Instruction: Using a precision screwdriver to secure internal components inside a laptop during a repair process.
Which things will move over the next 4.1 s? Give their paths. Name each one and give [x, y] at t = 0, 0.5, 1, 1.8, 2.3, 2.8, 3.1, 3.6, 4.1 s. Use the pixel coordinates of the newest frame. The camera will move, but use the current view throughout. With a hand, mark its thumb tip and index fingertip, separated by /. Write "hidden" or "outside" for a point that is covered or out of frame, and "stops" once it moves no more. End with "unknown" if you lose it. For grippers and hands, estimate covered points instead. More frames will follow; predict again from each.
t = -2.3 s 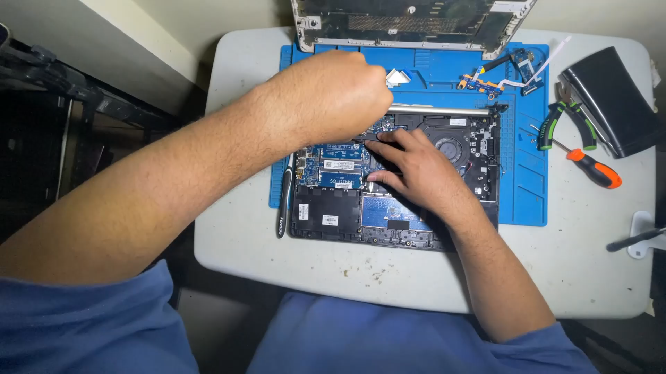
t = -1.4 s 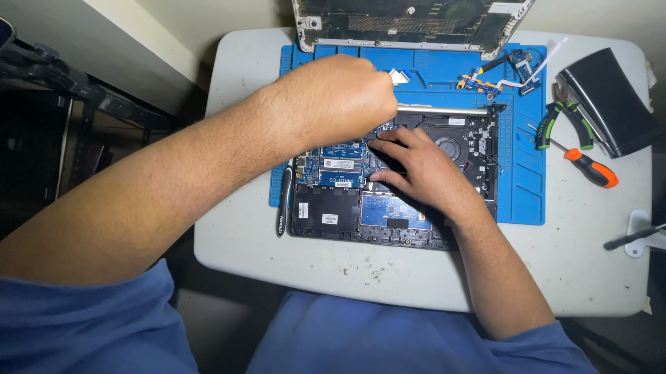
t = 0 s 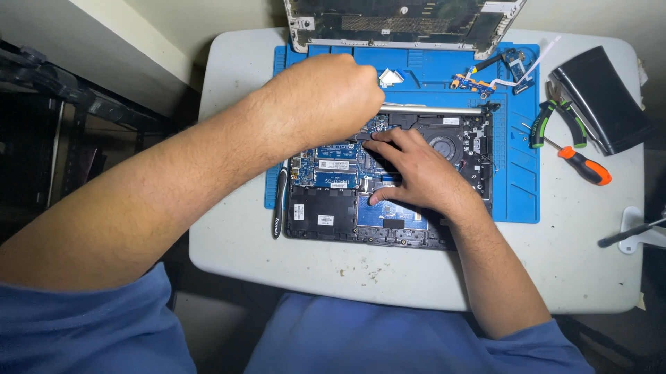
precision screwdriver with black handle: hidden hidden hidden [332, 115] [328, 165] [331, 173] [333, 174] [340, 176] [342, 179]
left hand: [342, 98]/[336, 116] [348, 107]/[344, 126] [348, 105]/[337, 115] [321, 111]/[294, 116] [324, 176]/[310, 172] [328, 183]/[315, 179] [328, 186]/[317, 182] [334, 188]/[322, 184] [334, 189]/[322, 187]
right hand: [369, 205]/[365, 144] [368, 204]/[365, 144] [368, 203]/[365, 144] [378, 165]/[387, 128] [374, 155]/[372, 149] [365, 160]/[364, 155] [372, 156]/[366, 157] [377, 160]/[371, 166] [387, 157]/[383, 166]

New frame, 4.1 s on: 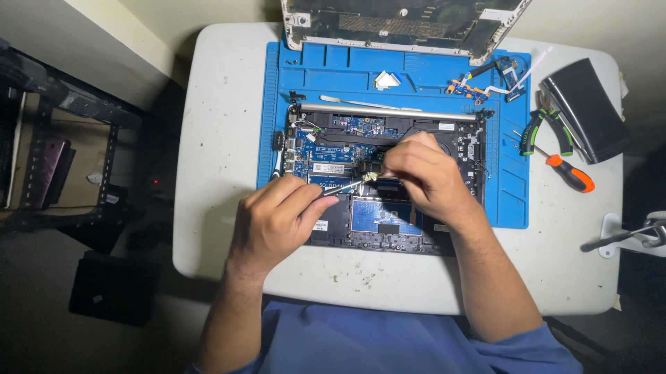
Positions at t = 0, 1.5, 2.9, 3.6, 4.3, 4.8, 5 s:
precision screwdriver with black handle: [341, 188] [337, 190] [299, 149] [346, 121] [346, 127] [351, 127] [353, 126]
left hand: [334, 199]/[321, 196] [313, 203]/[304, 206] [278, 156]/[279, 154] [320, 85]/[310, 121] [325, 83]/[319, 120] [336, 90]/[329, 120] [335, 88]/[318, 112]
right hand: [388, 165]/[383, 175] [408, 149]/[409, 155] [380, 156]/[381, 141] [380, 159]/[356, 129] [380, 156]/[355, 128] [382, 159]/[358, 132] [383, 162]/[360, 137]

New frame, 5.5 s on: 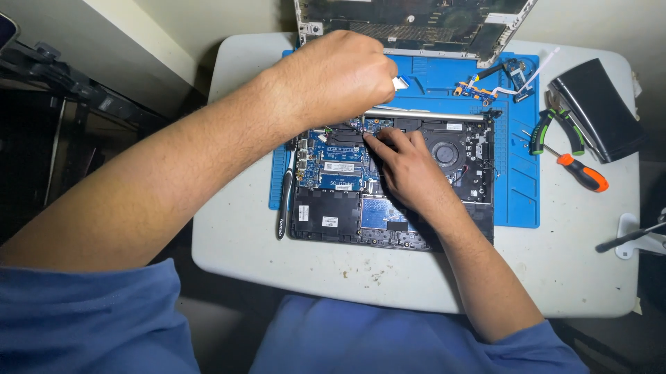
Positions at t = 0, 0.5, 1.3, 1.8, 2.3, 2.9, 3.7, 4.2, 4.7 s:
precision screwdriver with black handle: [363, 121] [364, 125] [364, 127] [364, 124] [366, 125] [365, 122] [366, 123] [352, 116] [343, 171]
left hand: [357, 84]/[360, 97] [368, 80]/[366, 96] [376, 121]/[365, 90] [362, 75]/[358, 95] [374, 103]/[355, 93] [360, 76]/[356, 97] [369, 76]/[363, 91] [340, 89]/[320, 110] [332, 180]/[330, 173]
right hand: [387, 161]/[367, 135] [384, 159]/[367, 135] [388, 162]/[367, 134] [392, 166]/[373, 137] [391, 164]/[373, 137] [391, 165]/[373, 138] [389, 164]/[372, 139] [382, 162]/[373, 138] [377, 164]/[376, 159]

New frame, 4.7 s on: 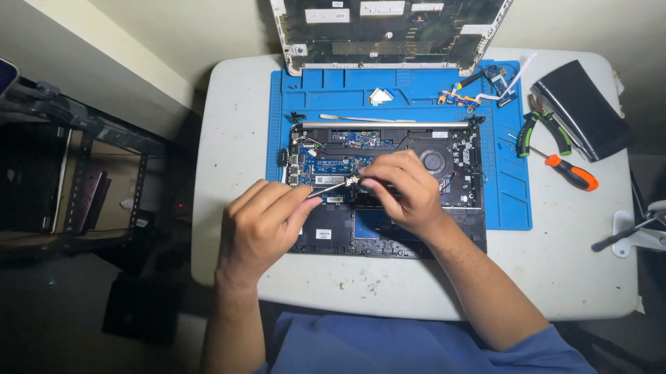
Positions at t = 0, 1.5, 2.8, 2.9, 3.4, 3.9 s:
precision screwdriver with black handle: [329, 188] [332, 190] [326, 181] [326, 180] [320, 183] [255, 155]
left hand: [318, 197]/[315, 191] [321, 197]/[316, 192] [305, 192]/[301, 187] [304, 190]/[300, 186] [301, 192]/[294, 184] [229, 145]/[245, 148]
right hand: [362, 179]/[361, 174] [369, 175]/[368, 172] [394, 150]/[390, 148] [393, 152]/[388, 150] [387, 163]/[384, 149] [356, 179]/[349, 155]

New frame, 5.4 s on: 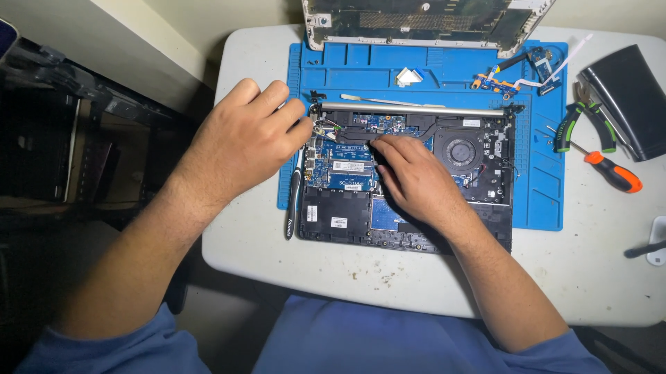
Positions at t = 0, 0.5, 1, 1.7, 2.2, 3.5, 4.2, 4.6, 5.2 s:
precision screwdriver with black handle: [313, 118] [315, 121] [323, 150] [320, 156] [319, 159] [297, 139] [317, 127] stops
left hand: [277, 103]/[280, 135] [276, 101]/[284, 131] [297, 134]/[304, 147] [296, 142]/[298, 157] [288, 145]/[298, 158] [250, 115]/[254, 146] [291, 94]/[290, 117] [293, 95]/[291, 116] [296, 95]/[293, 123]
right hand: [380, 167]/[373, 142] [377, 164]/[375, 141] [381, 159]/[384, 145] [380, 166]/[391, 148] [379, 167]/[389, 151] [336, 183]/[345, 144] [366, 159]/[331, 134] stops

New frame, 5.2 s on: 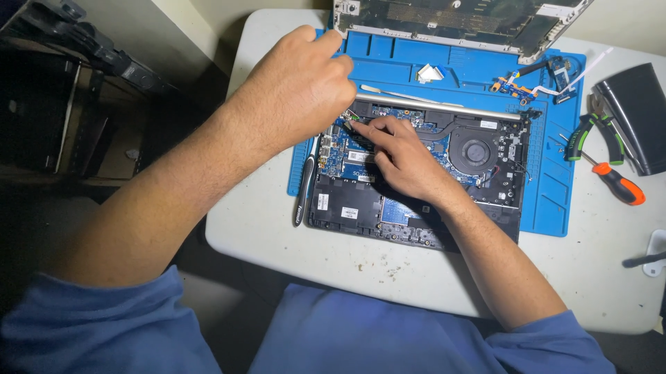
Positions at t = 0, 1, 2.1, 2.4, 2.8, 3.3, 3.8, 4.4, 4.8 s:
left hand: [323, 79]/[318, 107] [356, 113]/[318, 92] [324, 84]/[331, 108] [328, 85]/[331, 106] [319, 89]/[329, 107] [355, 120]/[326, 98] [342, 89]/[313, 95] [345, 104]/[322, 107] [341, 110]/[311, 101]
right hand: [383, 151]/[352, 122] [375, 158]/[358, 132] [388, 153]/[382, 129] stops

